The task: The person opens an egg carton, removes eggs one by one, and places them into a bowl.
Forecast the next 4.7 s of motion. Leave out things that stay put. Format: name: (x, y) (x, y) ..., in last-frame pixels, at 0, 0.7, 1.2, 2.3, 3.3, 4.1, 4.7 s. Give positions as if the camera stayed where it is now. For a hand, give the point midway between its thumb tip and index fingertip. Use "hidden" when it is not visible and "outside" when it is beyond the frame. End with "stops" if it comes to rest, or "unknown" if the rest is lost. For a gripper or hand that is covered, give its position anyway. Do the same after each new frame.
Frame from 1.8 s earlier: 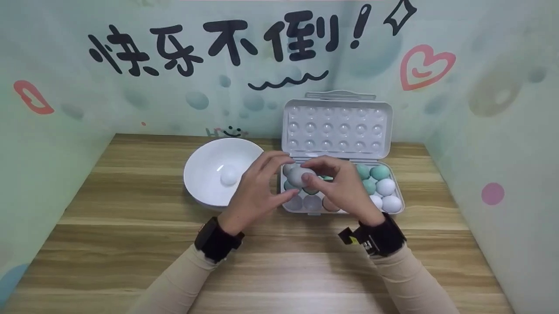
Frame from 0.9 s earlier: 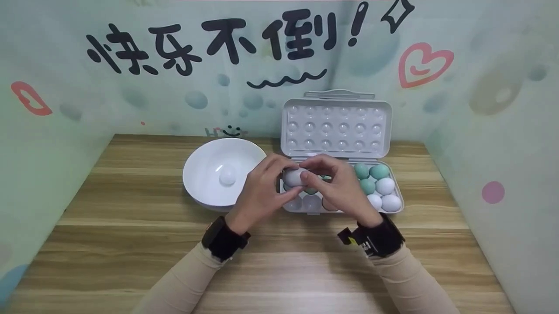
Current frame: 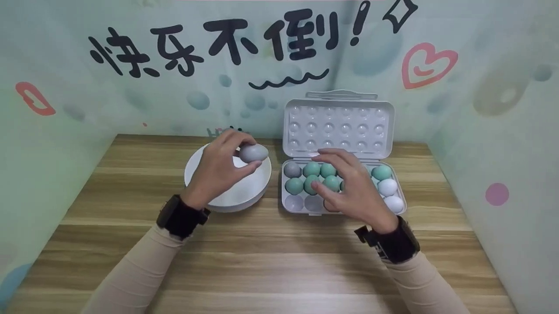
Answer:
grey egg: (253, 154) (232, 160) (241, 171) (242, 179) hidden (238, 181) (238, 181)
left hand: (255, 148) (234, 155) (241, 164) (241, 172) (274, 159) (305, 187) (306, 192)
right hand: (311, 165) (320, 172) (321, 174) (321, 175) (324, 182) (327, 190) (330, 195)

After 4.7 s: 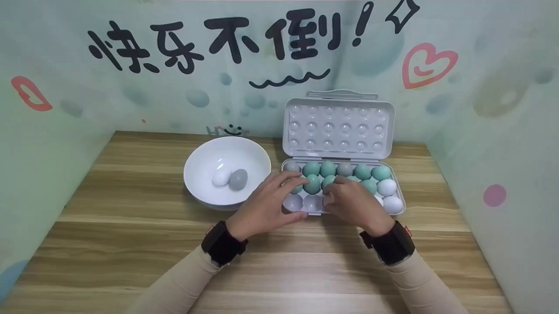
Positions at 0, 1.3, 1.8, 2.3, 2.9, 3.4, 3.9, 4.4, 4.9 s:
pinkish-brown egg: (330, 202) (312, 188) (305, 193) (305, 195) (286, 176) (260, 167) (252, 170) (253, 174) (251, 180)
left hand: (306, 192) (304, 183) (307, 187) (307, 188) (286, 170) (262, 162) (251, 164) (251, 165) (250, 169)
right hand: (329, 195) (312, 177) (307, 182) (307, 183) (319, 170) (326, 164) stops

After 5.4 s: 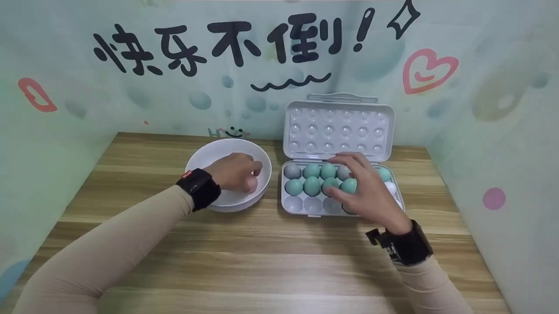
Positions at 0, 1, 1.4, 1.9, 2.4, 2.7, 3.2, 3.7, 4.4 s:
pinkish-brown egg: (249, 184) (219, 191) stops
grey egg: (349, 208) (349, 208) (349, 208) (349, 208) (349, 204) (348, 203) (347, 193) (322, 187) (311, 191)
left hand: (250, 174) (292, 168) (308, 183) (314, 191) (313, 192) (313, 192) (311, 185) stops
right hand: (326, 170) (343, 179) (345, 185) (345, 192) (347, 199) (348, 198) (340, 187) (319, 177) (312, 181)

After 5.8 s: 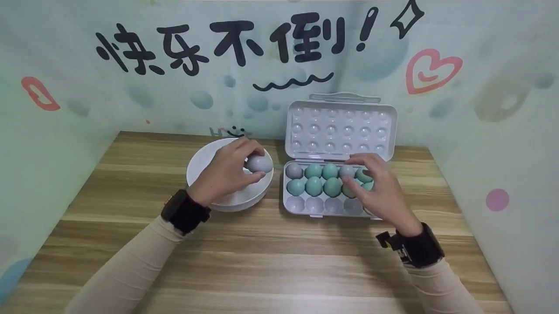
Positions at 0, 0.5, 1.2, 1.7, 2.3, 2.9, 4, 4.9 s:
grey egg: (259, 163) (248, 178) (241, 191) (240, 193) hidden hidden (238, 193) (238, 193)
white egg: hidden (371, 209) (371, 209) (371, 209) (371, 209) (371, 209) (372, 206) (360, 198)
left hand: (262, 159) (249, 173) (241, 184) (239, 184) (257, 168) (291, 170) (312, 192) (312, 193)
right hand: (343, 165) (351, 167) (351, 170) (351, 170) (358, 170) (363, 186) (366, 203) (355, 191)

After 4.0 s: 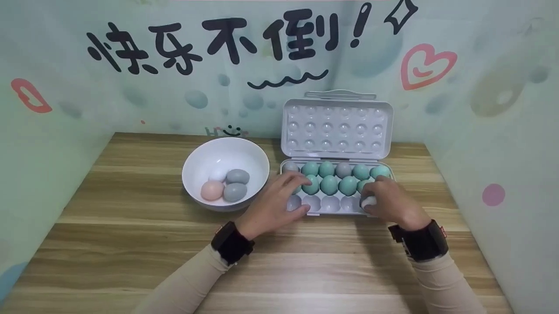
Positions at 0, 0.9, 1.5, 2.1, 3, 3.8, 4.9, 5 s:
white egg: (369, 202) (357, 195) (318, 196) (313, 198) (276, 171) (231, 157) (230, 167) (230, 167)
left hand: (308, 190) (309, 191) (313, 191) (314, 194) (277, 165) (232, 152) (230, 161) (230, 162)
right hand: (363, 200) (351, 188) (318, 187) (315, 191) (343, 168) (367, 177) (373, 178) (373, 179)

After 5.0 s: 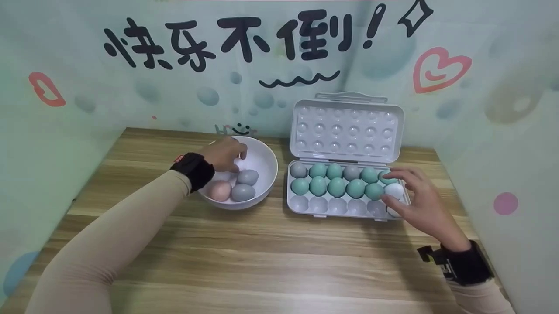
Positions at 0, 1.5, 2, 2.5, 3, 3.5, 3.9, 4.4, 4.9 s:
white egg: (394, 209) (394, 209) (394, 209) (397, 206) (397, 205) (385, 194) (344, 177) (313, 175) (308, 178)
left hand: (238, 159) (299, 179) (312, 193) (314, 197) (312, 195) (310, 185) (311, 175) stops
right hand: (382, 181) (392, 194) (391, 197) (387, 202) (388, 201) (379, 185) (342, 168) (312, 166) (308, 169)

